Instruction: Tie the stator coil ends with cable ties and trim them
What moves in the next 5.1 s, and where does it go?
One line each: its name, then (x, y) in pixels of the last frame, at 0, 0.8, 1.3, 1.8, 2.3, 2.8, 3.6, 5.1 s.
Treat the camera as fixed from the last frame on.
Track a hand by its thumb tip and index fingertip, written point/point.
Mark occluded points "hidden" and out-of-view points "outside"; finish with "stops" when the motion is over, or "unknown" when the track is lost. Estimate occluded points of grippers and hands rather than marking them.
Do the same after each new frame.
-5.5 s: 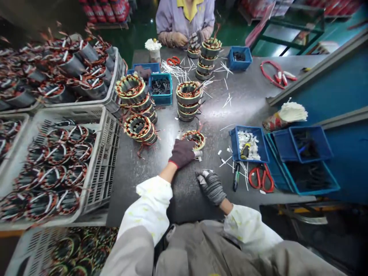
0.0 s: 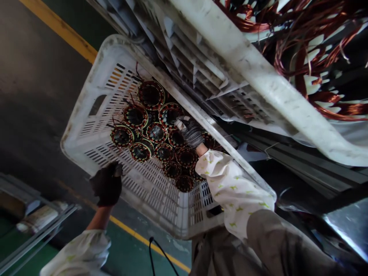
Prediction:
left hand: (118, 165)/(118, 166) (119, 167)/(117, 166) (119, 168)/(116, 165) (119, 169)/(119, 167) (121, 170)/(121, 167) (123, 170)/(122, 167) (124, 171)/(123, 166) (121, 168)/(121, 167)

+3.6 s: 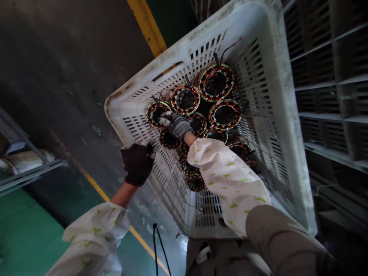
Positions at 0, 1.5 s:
right hand: (160, 120)/(160, 117) (214, 135)/(210, 134)

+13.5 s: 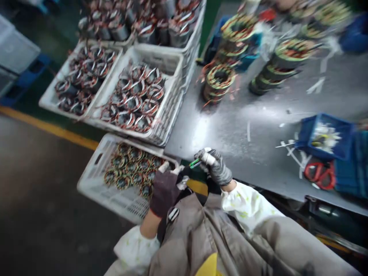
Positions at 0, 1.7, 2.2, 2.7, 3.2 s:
copper-wound stator ring: hidden (236, 114) (236, 124) (240, 125) (245, 126)
green-handled snips: hidden (271, 134) (273, 136) (278, 136) (281, 123)
left hand: (182, 179)/(181, 171) (264, 121)/(256, 115) (215, 125)/(207, 122) (257, 138)/(246, 133) (213, 157)/(210, 151)

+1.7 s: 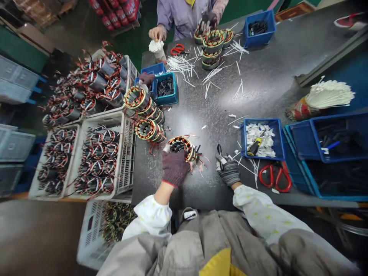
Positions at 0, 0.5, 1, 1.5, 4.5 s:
copper-wound stator ring: (180, 150) (183, 159) (185, 161) (185, 164) (139, 215)
copper-wound stator ring: hidden hidden hidden (163, 191) (130, 218)
green-handled snips: (220, 154) (222, 156) (222, 158) (208, 155) hidden
left hand: (192, 161)/(186, 155) (163, 170)/(158, 167) (191, 179)/(185, 174) (171, 202)/(169, 194) (135, 226)/(135, 218)
right hand: (218, 163)/(216, 156) (219, 162)/(219, 156) (219, 162)/(220, 155) (198, 174)/(196, 165) (139, 223)/(142, 218)

